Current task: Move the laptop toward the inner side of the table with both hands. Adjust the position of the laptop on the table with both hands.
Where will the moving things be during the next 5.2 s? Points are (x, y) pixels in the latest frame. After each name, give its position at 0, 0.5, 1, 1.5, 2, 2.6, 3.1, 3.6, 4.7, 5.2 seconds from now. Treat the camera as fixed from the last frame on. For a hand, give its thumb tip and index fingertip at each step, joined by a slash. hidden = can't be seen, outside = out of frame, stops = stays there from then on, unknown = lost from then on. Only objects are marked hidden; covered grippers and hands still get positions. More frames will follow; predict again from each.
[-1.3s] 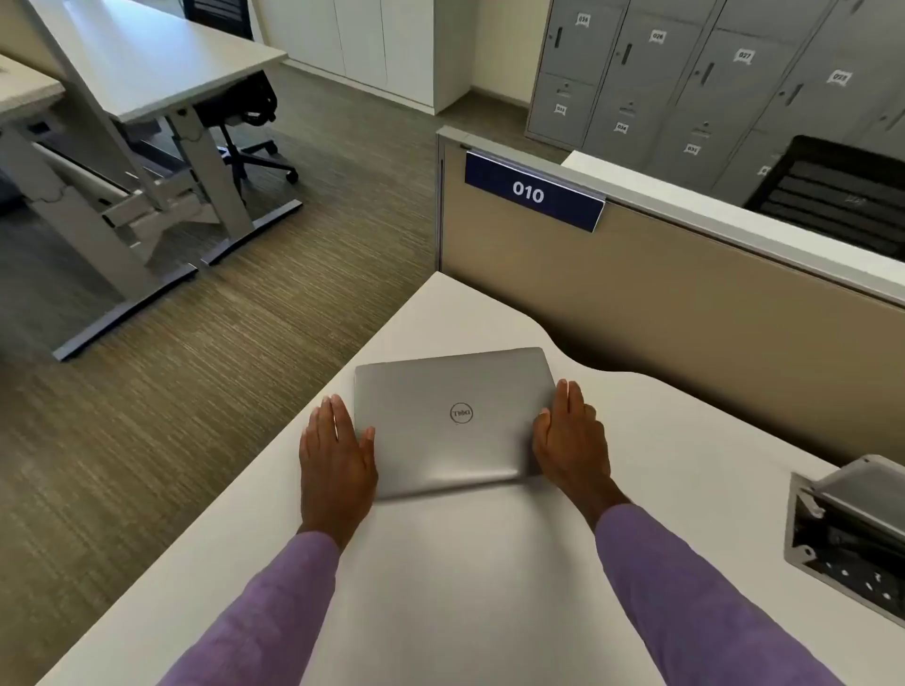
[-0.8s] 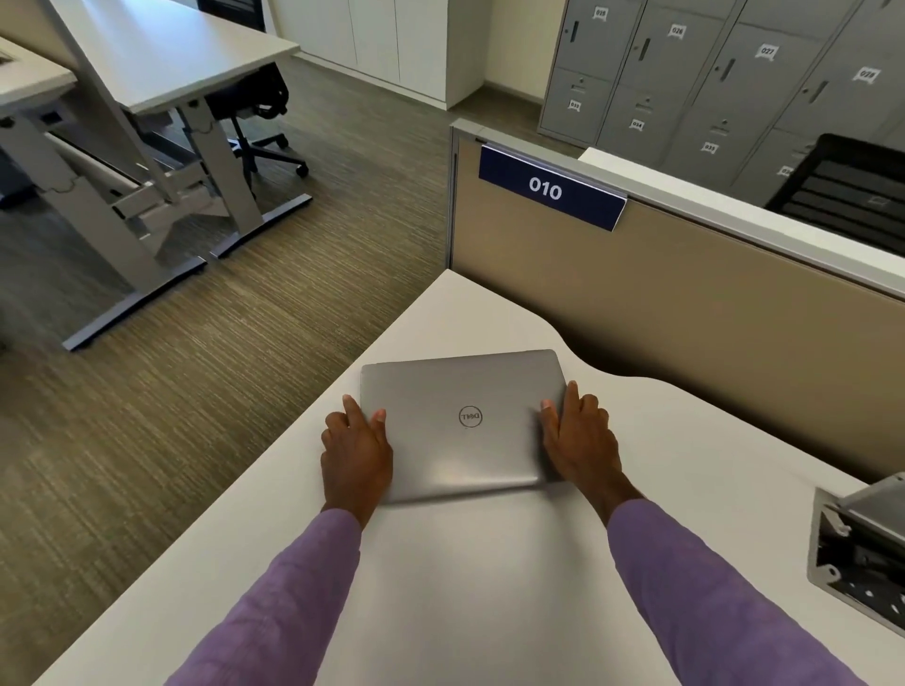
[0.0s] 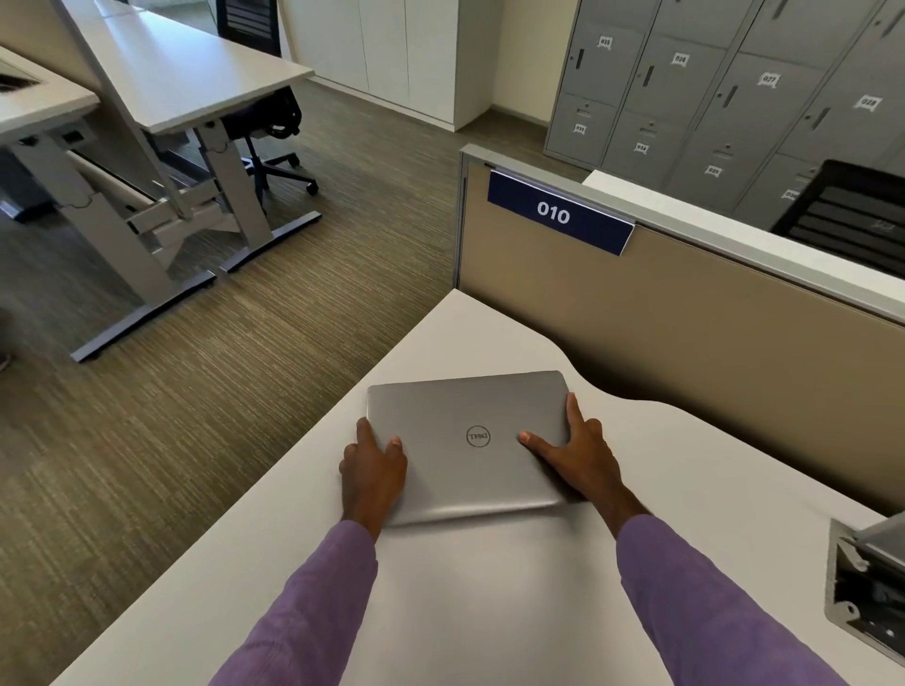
silver Dell laptop: (474, 444) (482, 468) (490, 525) (516, 651) outside outside outside outside outside outside
left hand: (394, 441)/(374, 432) (397, 464)/(376, 449) (394, 520)/(368, 490) (401, 634)/(372, 585) outside outside outside outside outside outside
right hand: (519, 434)/(572, 395) (530, 459)/(587, 416) (547, 519)/(611, 463) (588, 651)/(665, 571) outside outside outside outside outside outside

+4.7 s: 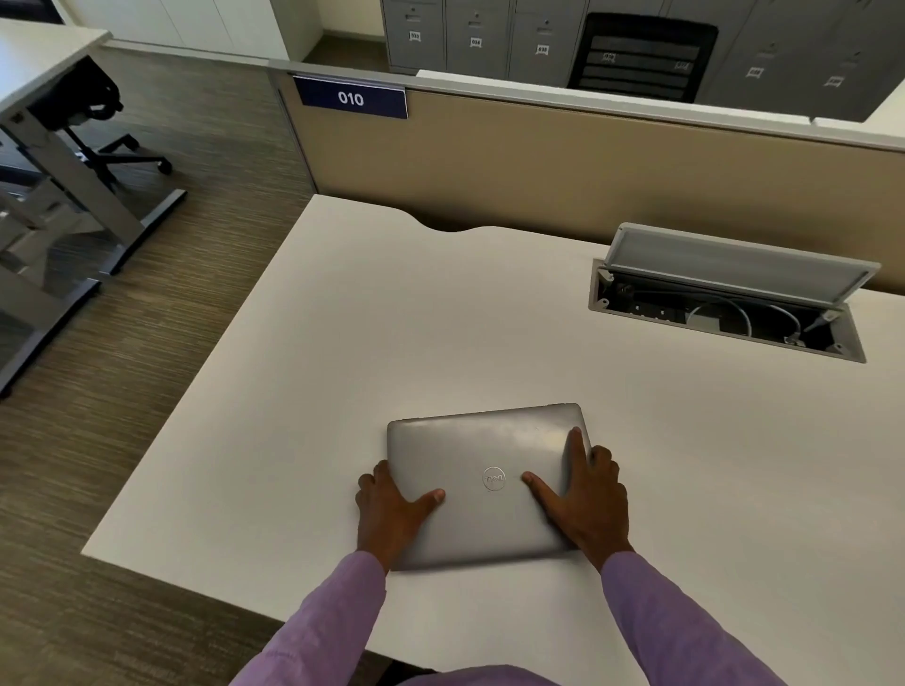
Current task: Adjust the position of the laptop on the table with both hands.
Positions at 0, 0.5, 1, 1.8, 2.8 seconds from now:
silver Dell laptop: (491, 485) (491, 487) (501, 486) (513, 492) (514, 492)
left hand: (444, 494)/(392, 469) (443, 499)/(391, 468) (450, 485)/(404, 437) (464, 488)/(421, 446) (463, 487)/(423, 453)
right hand: (526, 474)/(578, 435) (526, 479)/(580, 435) (540, 489)/(604, 458) (553, 494)/(615, 470) (555, 495)/(619, 475)

